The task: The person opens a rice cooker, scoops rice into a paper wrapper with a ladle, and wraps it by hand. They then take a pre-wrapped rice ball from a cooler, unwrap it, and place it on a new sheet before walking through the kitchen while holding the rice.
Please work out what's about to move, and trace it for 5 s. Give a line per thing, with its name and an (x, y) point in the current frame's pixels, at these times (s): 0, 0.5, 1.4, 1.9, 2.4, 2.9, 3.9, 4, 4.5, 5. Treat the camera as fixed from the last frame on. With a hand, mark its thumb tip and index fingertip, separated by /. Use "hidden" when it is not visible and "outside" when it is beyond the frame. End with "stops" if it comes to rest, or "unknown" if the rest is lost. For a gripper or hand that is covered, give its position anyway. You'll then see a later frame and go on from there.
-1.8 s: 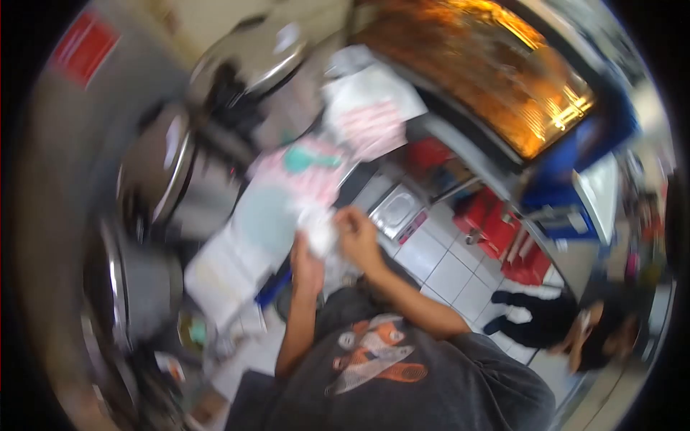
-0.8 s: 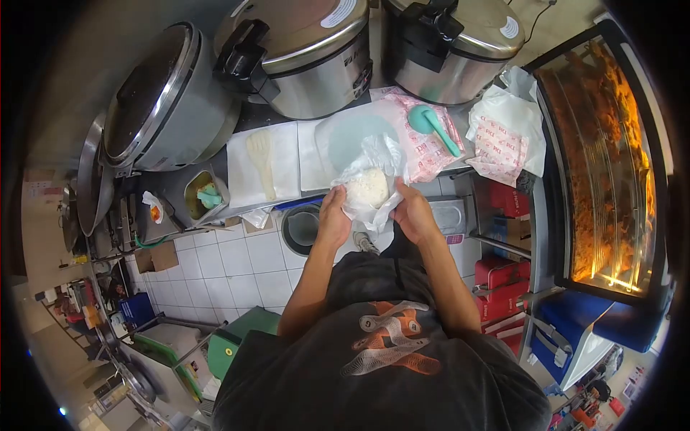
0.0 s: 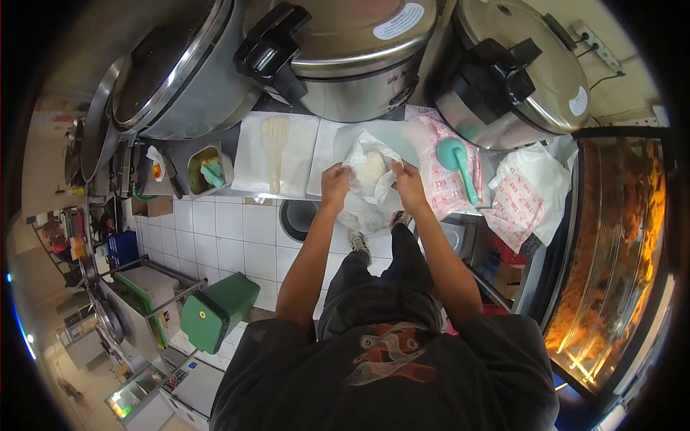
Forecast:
white rice wrapper: (372, 176) (371, 167) (391, 205) (351, 253) (354, 304) (352, 311) (312, 324) (293, 331) (232, 346) (287, 395)
white rice ball: (371, 168) (386, 163) (365, 160) stops
left hand: (350, 168)/(354, 168) (358, 177)/(365, 178) (391, 217)/(385, 201) (350, 270)/(333, 241) (353, 305)/(349, 294) (323, 342)/(330, 332) (308, 392)/(310, 391) (280, 385)/(281, 384) (196, 339)/(195, 334) (186, 308)/(181, 303)
right hand: (393, 161)/(385, 157) (394, 161)/(389, 161) (393, 210)/(398, 186) (366, 259)/(362, 245) (369, 293)/(343, 287) (345, 316)/(360, 318) (307, 329)/(311, 318) (290, 336)/(292, 324) (229, 348)/(231, 336) (283, 390)/(294, 391)

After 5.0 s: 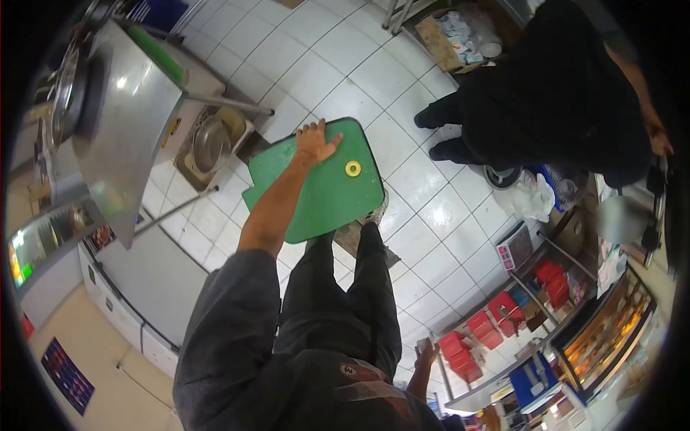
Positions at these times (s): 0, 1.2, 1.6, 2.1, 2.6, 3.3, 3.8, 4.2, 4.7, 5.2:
green trash bin lid: (316, 181) (342, 182) stops
left hand: (341, 137)/(320, 120) (386, 220)/(399, 188) (462, 379)/(474, 374) (493, 261)/(486, 255) (563, 234)/(559, 237) (615, 192)/(610, 193) (616, 188)/(613, 185) (620, 190)/(617, 187) (615, 195)/(611, 194) (619, 198)/(617, 197)
right hand: (428, 339)/(435, 340) (430, 345)/(424, 342) (470, 359)/(468, 339) (497, 363)/(497, 346) (553, 320)/(545, 315) (626, 229)/(629, 228) (620, 218)/(621, 218) (622, 219)/(622, 219) (616, 251)/(620, 250) (626, 259)/(628, 256)

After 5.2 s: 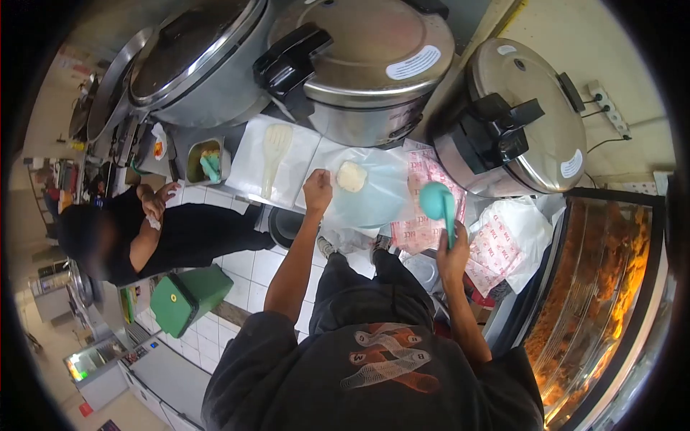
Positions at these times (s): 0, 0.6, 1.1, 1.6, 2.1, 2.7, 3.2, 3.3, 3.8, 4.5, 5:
white rice ball: (351, 177) (351, 182) (351, 186) (348, 197) (350, 201) (352, 194) stops
teal ladle: (439, 207) (360, 189) (355, 200) (367, 186) (359, 187) (363, 182) (369, 188) (375, 184) (378, 188) outside (361, 18)
left hand: (327, 173)/(326, 175) (322, 174)/(322, 175) (325, 175)/(326, 177) (325, 177)/(327, 178) (326, 176)/(327, 176) (326, 180)/(323, 175) (319, 312)/(314, 310) (320, 324)/(318, 325) (320, 304)/(317, 300) (324, 307)/(321, 304) (328, 228)/(320, 226)
right hand: (447, 234)/(456, 222) (377, 203)/(375, 186) (367, 211)/(367, 197) (382, 203)/(386, 193) (374, 202)/(379, 192) (379, 205)/(384, 196) (385, 205)/(388, 197) (384, 203)/(387, 196) (391, 208)/(397, 203) (389, 24)/(397, 7) (411, 154)/(416, 140)

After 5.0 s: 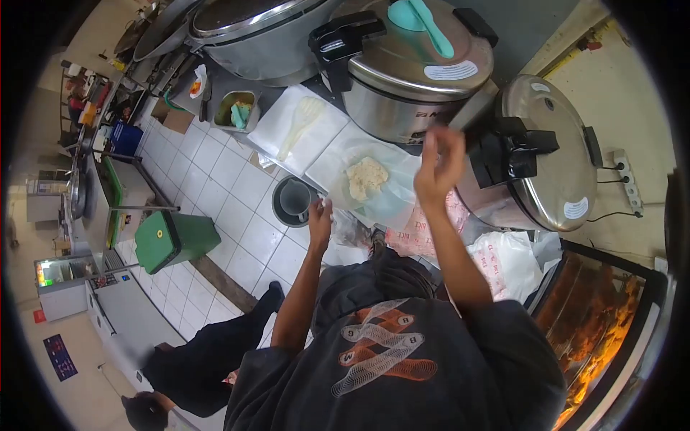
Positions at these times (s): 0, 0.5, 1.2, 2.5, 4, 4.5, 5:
white rice ball: (365, 178) (366, 178) (364, 181) (197, 312) (119, 325) (111, 323) (98, 316)
translucent white sheet: (375, 185) (377, 185) (378, 184) (205, 307) (120, 321) (112, 320) (99, 313)
teal plate: (377, 189) (380, 188) (381, 188) (210, 310) (122, 322) (114, 321) (100, 314)
left hand: (329, 202)/(322, 199) (342, 172)/(338, 170) (345, 180)/(336, 179) (183, 366)/(185, 358) (122, 344)/(126, 347) (119, 346)/(121, 345) (155, 354)/(157, 355)
right hand: (425, 139)/(433, 129) (408, 184)/(420, 180) (405, 187)/(409, 176) (203, 310)/(206, 302) (109, 314)/(113, 313) (103, 315)/(107, 313) (91, 306)/(93, 304)

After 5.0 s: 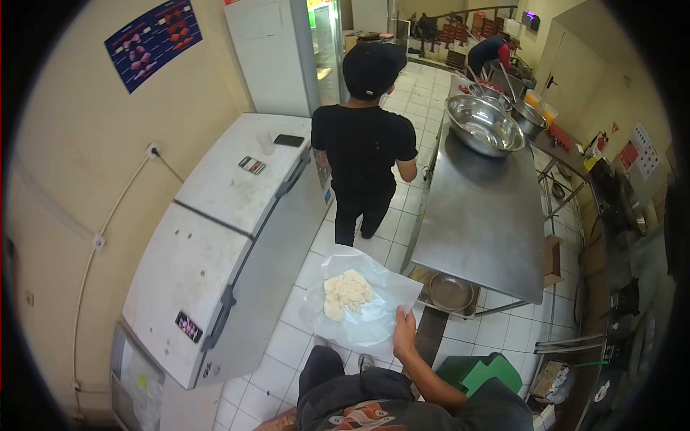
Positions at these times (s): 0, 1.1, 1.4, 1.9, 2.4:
white rice ball: (346, 294) (383, 125) (396, 93) (414, 77) (424, 60)
translucent white sheet: (359, 303) (389, 131) (401, 97) (416, 80) (426, 62)
teal plate: (359, 308) (388, 133) (400, 98) (415, 81) (425, 63)
left hand: (298, 413)/(296, 415) (306, 205)/(301, 211) (326, 179)/(322, 184) (368, 105)/(367, 108) (378, 97)/(376, 99)
right hand: (401, 309)/(396, 304) (412, 134)/(409, 138) (421, 99)/(420, 103) (430, 83)/(429, 86) (437, 66)/(436, 69)

